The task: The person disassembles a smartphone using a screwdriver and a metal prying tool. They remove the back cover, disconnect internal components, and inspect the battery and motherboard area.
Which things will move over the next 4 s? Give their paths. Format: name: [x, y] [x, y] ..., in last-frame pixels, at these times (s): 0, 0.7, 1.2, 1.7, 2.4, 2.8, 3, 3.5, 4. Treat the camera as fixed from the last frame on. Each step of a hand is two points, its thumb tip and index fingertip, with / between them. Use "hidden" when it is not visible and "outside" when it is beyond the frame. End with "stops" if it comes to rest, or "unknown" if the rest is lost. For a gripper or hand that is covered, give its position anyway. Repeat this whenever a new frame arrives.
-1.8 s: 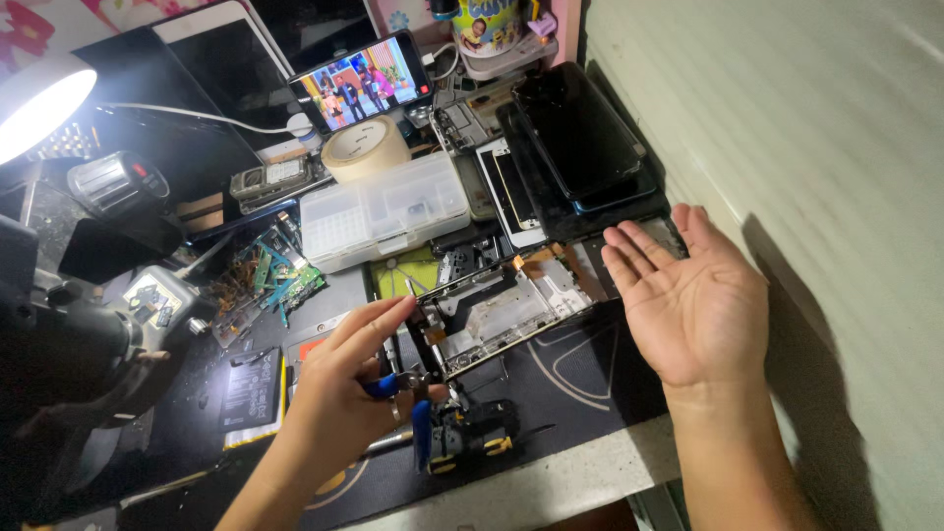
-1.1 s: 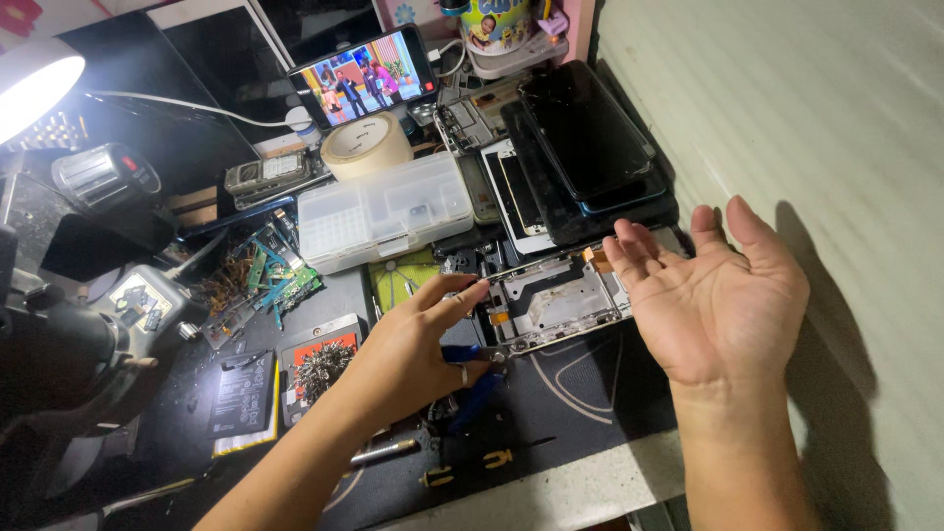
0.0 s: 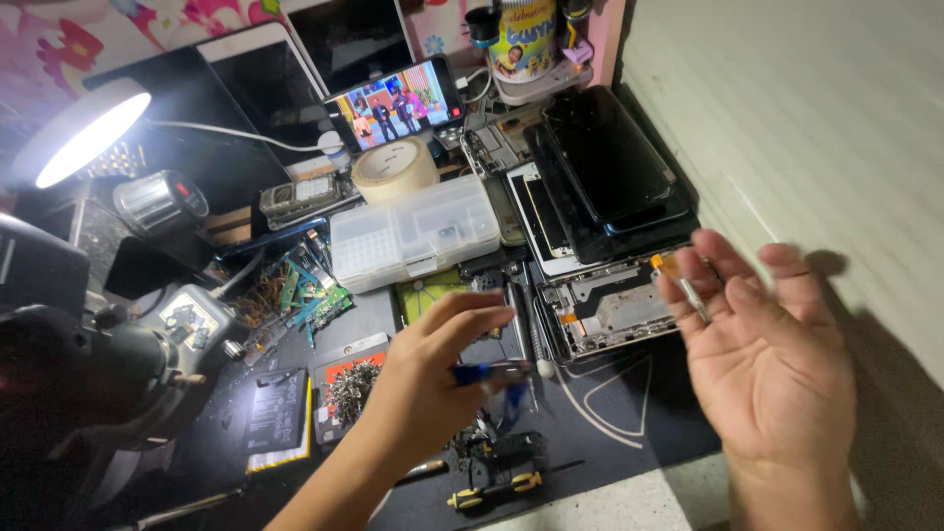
blue-handled flush cutters: [501, 379] [372, 347] [355, 344] [356, 346] [312, 339] [329, 333] [326, 334] [314, 324] [308, 320]
blue smartphone with stickers: [608, 148] [572, 149] [568, 143] [568, 136] [441, 238] [439, 272] [437, 268] [430, 279] [420, 287]
left hand: [509, 381]/[507, 314] [395, 369]/[384, 348] [382, 356]/[374, 354] [382, 356]/[373, 356] [353, 349]/[353, 345] [349, 344]/[365, 322] [347, 349]/[370, 328] [330, 344]/[354, 326] [326, 341]/[347, 317]
right hand: [746, 293]/[769, 258] [557, 197]/[604, 139] [562, 184]/[594, 138] [566, 190]/[593, 127] [469, 240]/[442, 253] [490, 231]/[407, 274] [491, 237]/[407, 278] [488, 253]/[402, 276] [475, 260]/[391, 280]

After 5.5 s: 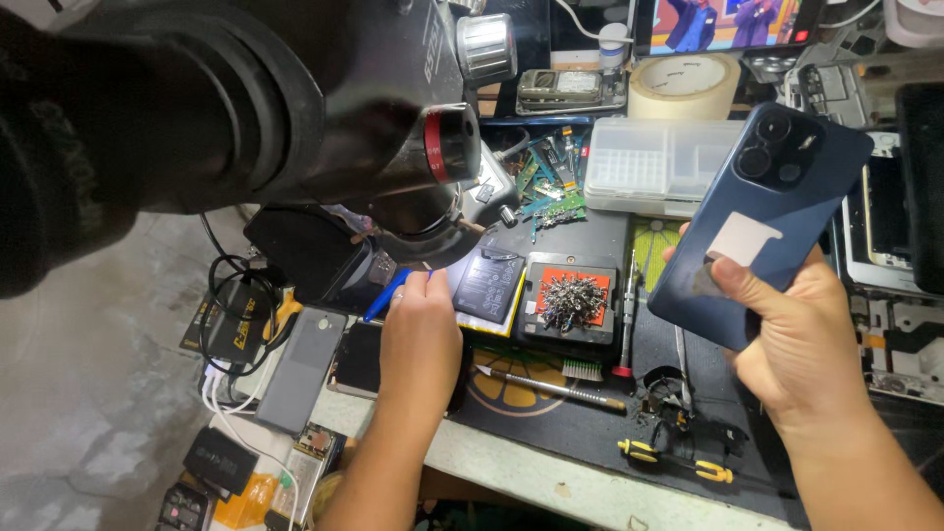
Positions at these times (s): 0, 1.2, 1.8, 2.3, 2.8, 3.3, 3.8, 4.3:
blue-handled flush cutters: [391, 291] [378, 300] [392, 281] [427, 272] stops
blue smartphone with stickers: [760, 226] [776, 218] [760, 212] [763, 219] [764, 218] [750, 223] [740, 219] [741, 212]
left hand: [436, 306]/[439, 278] [466, 239]/[453, 228] [472, 227]/[465, 221] [711, 341]/[723, 238] [703, 327]/[717, 315] [657, 296]/[673, 262] [685, 318]/[694, 273] [708, 333]/[714, 267]
right hand: [716, 265]/[726, 211] [876, 206]/[792, 173] [879, 207]/[762, 181] [872, 209]/[767, 183] [884, 208]/[771, 184] [825, 219]/[753, 201] [814, 231]/[747, 207] [810, 228]/[733, 205]

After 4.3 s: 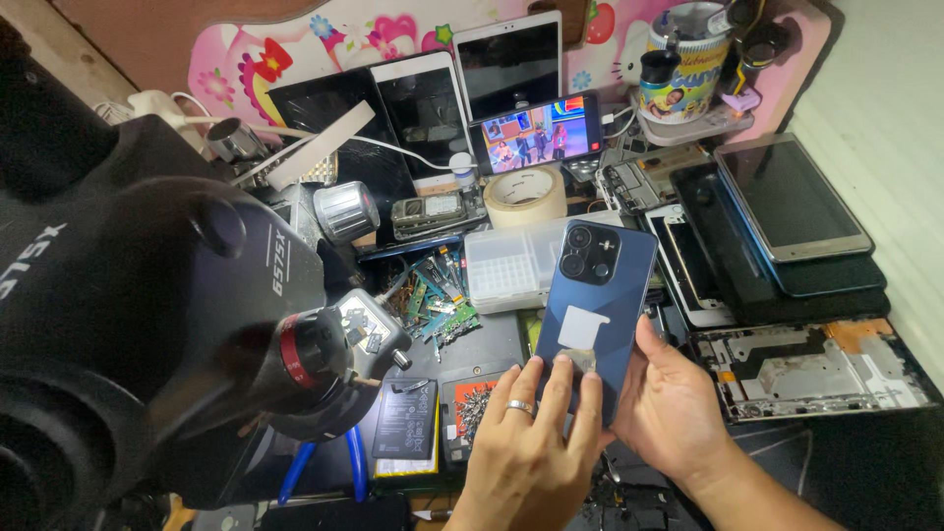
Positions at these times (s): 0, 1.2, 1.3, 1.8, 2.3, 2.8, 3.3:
blue smartphone with stickers: [593, 319] [608, 319] [606, 320] [637, 331] [745, 371] [730, 395] [853, 377]
left hand: [603, 435]/[586, 378] [565, 420]/[558, 347] [563, 424]/[554, 348] [549, 408]/[548, 390] [496, 419]/[479, 408] [418, 501]/[398, 494] [397, 508]/[386, 496]
right hand: [648, 318]/[588, 310] [599, 354]/[652, 288] [598, 351]/[647, 281] [658, 318]/[631, 291] [740, 334]/[674, 314] [722, 335]/[678, 302] [876, 297]/[854, 295]

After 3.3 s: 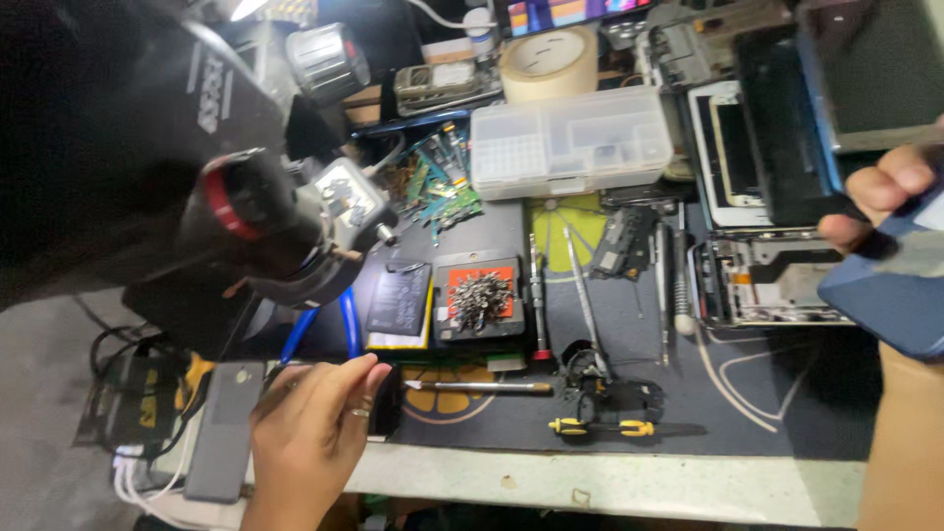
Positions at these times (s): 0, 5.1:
blue smartphone with stickers: [903, 273] [774, 347]
left hand: [382, 368]/[370, 356] [404, 443]/[360, 403]
right hand: outside/[935, 175] [782, 227]/[789, 265]

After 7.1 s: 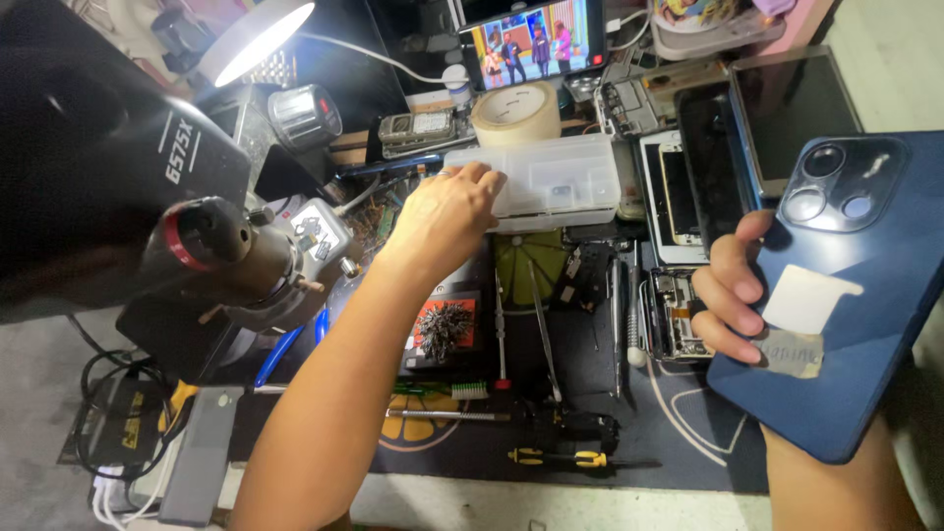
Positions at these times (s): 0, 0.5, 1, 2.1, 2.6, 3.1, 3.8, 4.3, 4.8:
blue smartphone with stickers: [829, 292] [841, 298] [850, 259] [806, 243] [815, 242] [832, 250] [845, 266] stops
black plastic motherboard cover: [584, 277] [584, 277] [584, 277] [584, 277] [584, 277] [584, 271] [598, 286] [592, 309] [573, 306]
green circuit board with orange flex cable: hidden [547, 191] [547, 191] [564, 180] [543, 175] [525, 191] stops
left hand: [492, 216]/[498, 182] [485, 110]/[487, 95] [542, 193]/[532, 159] [575, 228]/[562, 197] [528, 161]/[527, 163] [571, 280]/[576, 268] [596, 313]/[606, 248] [601, 352]/[598, 293] [530, 223]/[524, 219]
right hand: [835, 242]/[757, 243] [864, 240]/[764, 240] [825, 214]/[753, 205] [794, 214]/[741, 201] [799, 216]/[748, 197] [829, 214]/[765, 205] [872, 223]/[782, 222] [855, 228]/[782, 221] [867, 233]/[787, 226]

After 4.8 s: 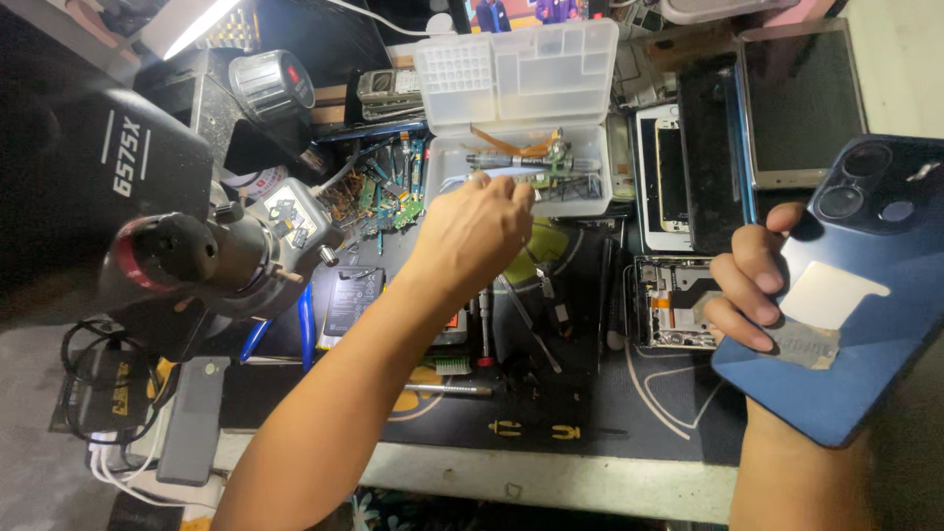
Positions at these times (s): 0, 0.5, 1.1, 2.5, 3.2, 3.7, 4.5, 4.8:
blue smartphone with stickers: [838, 288] [838, 291] [829, 299] [707, 267] [682, 276] [633, 281] [617, 291] [609, 284]
black plastic motherboard cover: [561, 295] [561, 295] [562, 289] [542, 282] [559, 278] stops
left hand: [520, 209]/[514, 204] [539, 247]/[540, 227] [598, 367]/[614, 331] [528, 346]/[549, 304] [439, 367]/[446, 330] [402, 367]/[395, 344] [369, 369]/[342, 338] [366, 369]/[340, 342]
right hand: [866, 247]/[785, 236] [878, 256]/[790, 239] [861, 261]/[796, 249] [726, 237]/[638, 227] [698, 242]/[633, 232] [640, 237]/[591, 239] [622, 249]/[570, 247] [614, 248]/[562, 249]

